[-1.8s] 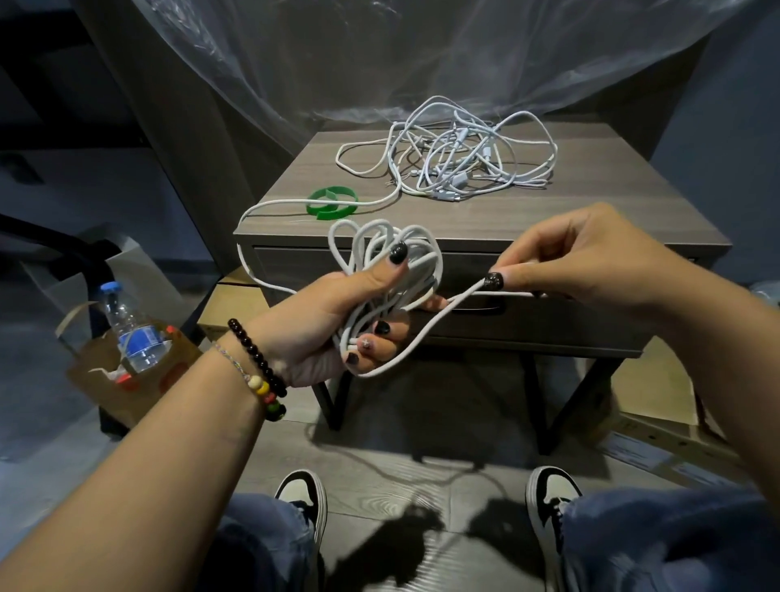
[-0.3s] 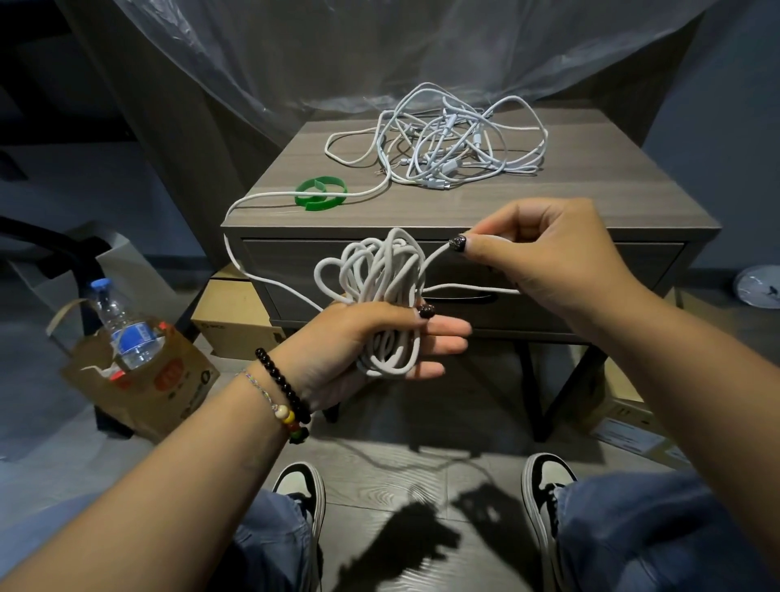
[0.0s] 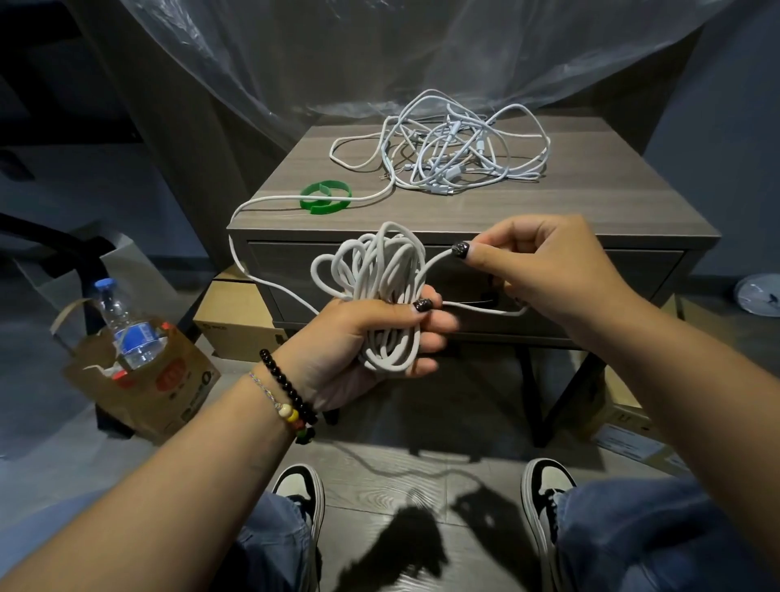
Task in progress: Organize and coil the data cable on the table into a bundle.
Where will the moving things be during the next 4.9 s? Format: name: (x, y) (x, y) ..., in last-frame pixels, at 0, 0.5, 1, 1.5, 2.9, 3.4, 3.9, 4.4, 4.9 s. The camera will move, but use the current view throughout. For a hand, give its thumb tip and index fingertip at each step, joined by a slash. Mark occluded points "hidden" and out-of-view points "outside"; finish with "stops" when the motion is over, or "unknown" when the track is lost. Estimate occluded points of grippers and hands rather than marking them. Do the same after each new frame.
long white data cable: (384, 290) (255, 229) (396, 316) (393, 292) (376, 292) (358, 284) (303, 254) (276, 238) (360, 288)
left hand: (438, 322)/(444, 305) (301, 215)/(308, 226) (423, 363)/(413, 334) (437, 320)/(432, 309) (362, 239)/(414, 302) (340, 232)/(397, 292) (338, 229)/(356, 251) (284, 205)/(325, 233) (404, 281)/(414, 310)
right hand: (463, 251)/(465, 255) (467, 250)/(455, 268) (468, 254)/(458, 266) (434, 289)/(409, 277) (432, 287)/(407, 269) (389, 339)/(369, 324) (379, 366)/(343, 351) (404, 323)/(397, 333) (423, 311)/(420, 317)

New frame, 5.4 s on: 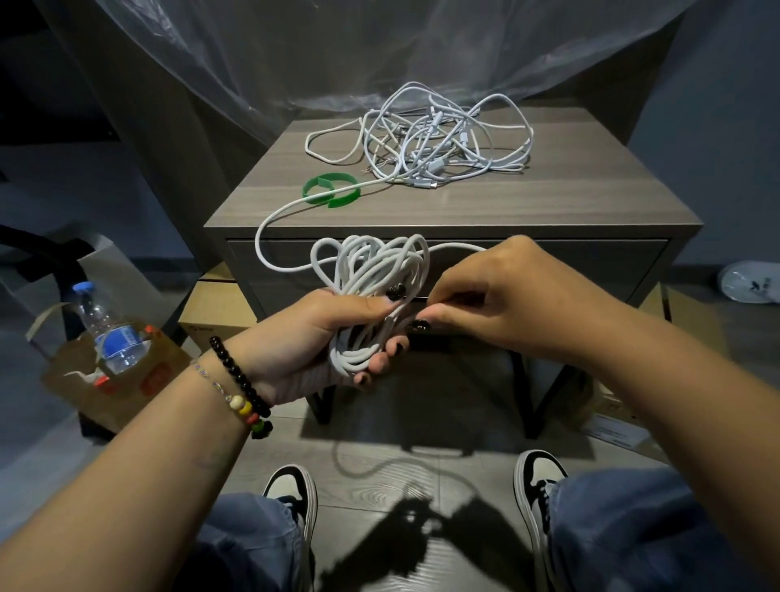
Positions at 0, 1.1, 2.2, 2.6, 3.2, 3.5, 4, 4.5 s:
long white data cable: (372, 293) (328, 333) (314, 277) (319, 277) (254, 247) (318, 264) (378, 316) (367, 294)
left hand: (396, 306)/(415, 323) (305, 354)/(307, 347) (361, 274)/(358, 281) (372, 278)/(368, 273) (295, 229)/(301, 251) (364, 278)/(363, 282) (417, 362)/(411, 326) (414, 328)/(415, 309)
right hand: (420, 308)/(424, 310) (449, 264)/(454, 268) (401, 305)/(377, 298) (379, 349)/(370, 342) (367, 347)/(334, 330) (421, 228)/(413, 184) (351, 265)/(343, 235) (310, 288)/(364, 277)

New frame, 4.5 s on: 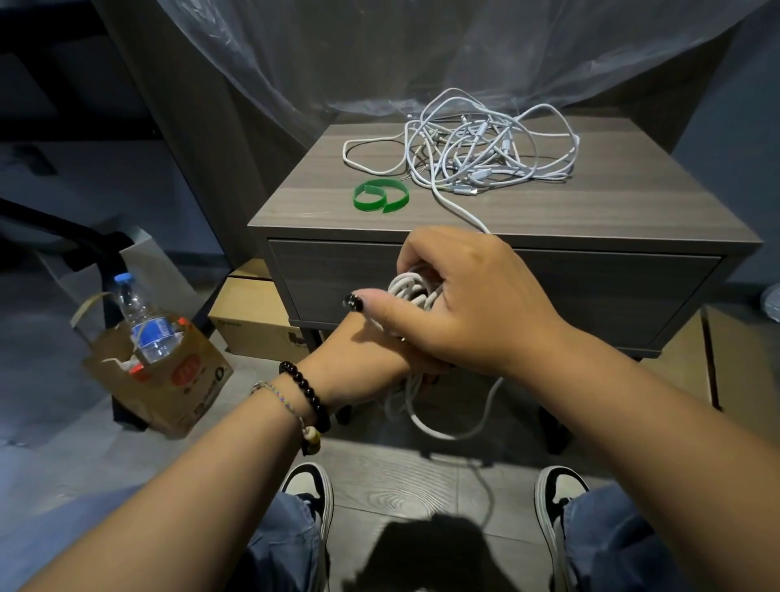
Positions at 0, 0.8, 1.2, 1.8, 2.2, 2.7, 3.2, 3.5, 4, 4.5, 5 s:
long white data cable: (412, 299) (320, 256) (204, 236) (347, 299) (364, 297) (360, 301) (286, 237) (281, 229) (292, 205) (312, 183) (311, 198)
tangled pile of white cables: (469, 145) (469, 145) (469, 145) (469, 145) (469, 145) (469, 145) (469, 145) (469, 145) (463, 126) (461, 78) (450, 107)
left hand: (457, 335)/(456, 316) (367, 241)/(366, 257) (228, 189)/(238, 223) (397, 291)/(397, 314) (401, 293)/(410, 299) (405, 326)/(403, 328) (335, 237)/(325, 247) (323, 225)/(313, 236) (338, 206)/(334, 215) (362, 199)/(368, 209) (361, 211)/(363, 223)
right hand: (362, 290)/(409, 281) (425, 254)/(413, 252) (393, 328)/(424, 384) (426, 292)/(449, 303) (426, 291)/(455, 301) (439, 284)/(461, 287) (474, 154)/(473, 159) (420, 31)/(446, 56) outside outside outside

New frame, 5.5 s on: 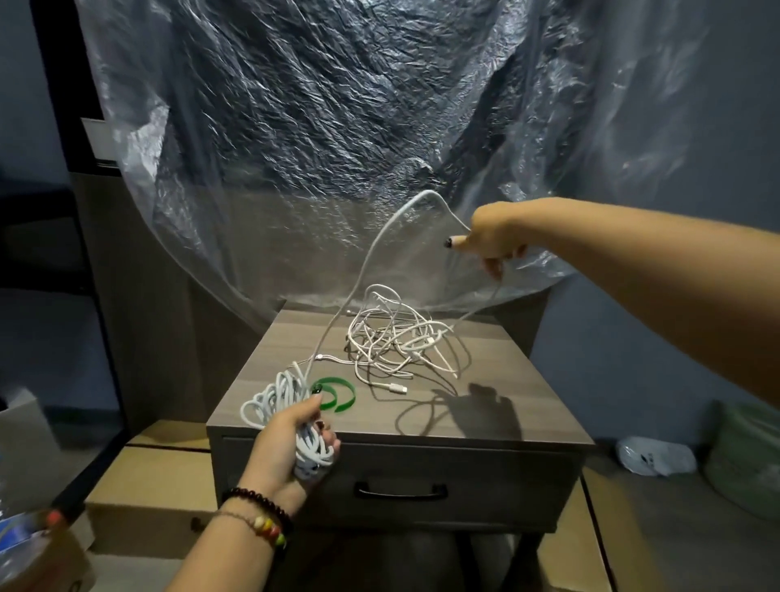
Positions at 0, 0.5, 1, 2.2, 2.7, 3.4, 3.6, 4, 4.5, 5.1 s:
long white data cable: (290, 409) (330, 409) (338, 437) (357, 455) (321, 439) (310, 455) (331, 472) (364, 497) (378, 503) (377, 500)
left hand: (326, 398)/(328, 406) (367, 404)/(366, 414) (375, 429)/(373, 439) (408, 452)/(392, 461) (351, 436)/(355, 439) (354, 463)/(365, 459) (373, 498)/(376, 487) (398, 526)/(402, 498) (400, 559)/(411, 515) (371, 517)/(360, 498)
right hand: (448, 247)/(491, 278) (510, 335)/(478, 334) (437, 456)/(419, 455) (412, 507)/(396, 495) (380, 515)/(364, 520) (419, 487)/(414, 499) (414, 485)/(408, 489) (407, 477)/(406, 480) (413, 487)/(414, 491) (397, 464)/(391, 466)

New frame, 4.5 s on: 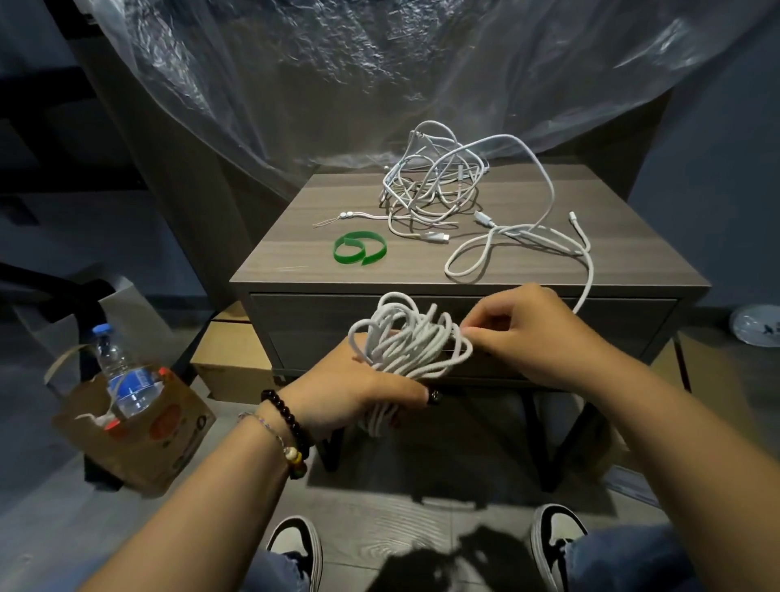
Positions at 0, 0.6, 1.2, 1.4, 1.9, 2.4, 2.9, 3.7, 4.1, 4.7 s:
long white data cable: (405, 348) (410, 349) (333, 302) (340, 300) (354, 298) (349, 314) (294, 301) (297, 305) (309, 308) (293, 281)
left hand: (427, 400)/(442, 359) (405, 366)/(393, 348) (373, 288)/(376, 299) (389, 303)/(385, 296) (393, 315)/(402, 298) (398, 310)/(395, 318) (332, 292)/(331, 297) (337, 317)/(336, 313) (343, 324)/(346, 325) (339, 285)/(350, 282)
right hand: (449, 334)/(451, 339) (429, 311)/(424, 315) (417, 321)/(376, 287) (428, 316)/(383, 282) (433, 320)/(387, 287) (395, 378)/(358, 357) (418, 346)/(402, 339) (451, 144)/(450, 151) (437, 76)/(429, 79) (469, 207)/(465, 198)

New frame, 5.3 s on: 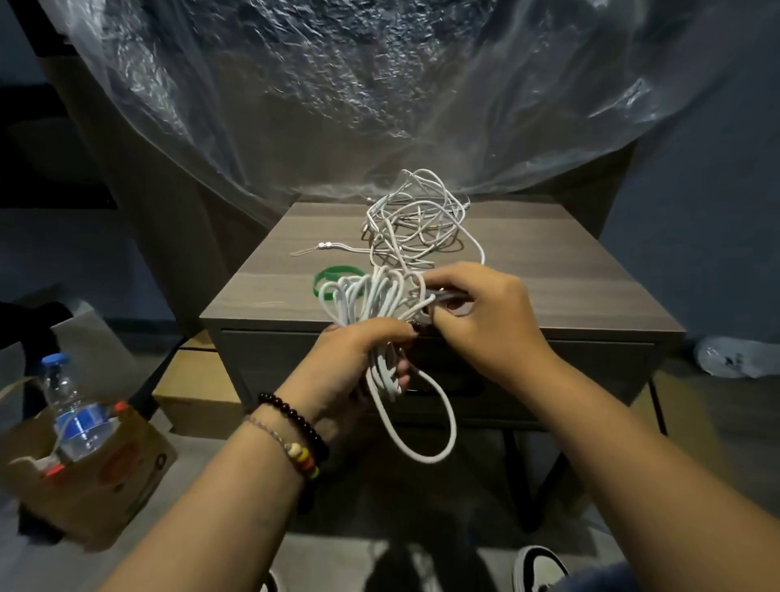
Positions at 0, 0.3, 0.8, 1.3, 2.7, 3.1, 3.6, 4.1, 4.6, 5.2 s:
long white data cable: (378, 317) (364, 303) (320, 288) (283, 287) (306, 350) (276, 359) (269, 321) (325, 344) (403, 423) (407, 431)
left hand: (419, 333)/(422, 336) (410, 314)/(410, 317) (367, 294)/(365, 298) (330, 284)/(328, 287) (354, 365)/(366, 345) (318, 365)/(333, 331) (297, 326)/(328, 309) (350, 333)/(377, 350) (421, 513)/(442, 454) (406, 459)/(408, 410)
right hand: (437, 309)/(418, 281) (467, 273)/(448, 243) (491, 239)/(479, 210) (484, 230)/(463, 241) (435, 367)/(409, 375) (440, 368)/(437, 373) (463, 335)/(463, 318) (482, 313)/(478, 297) (473, 346)/(466, 333) (481, 320)/(470, 306)

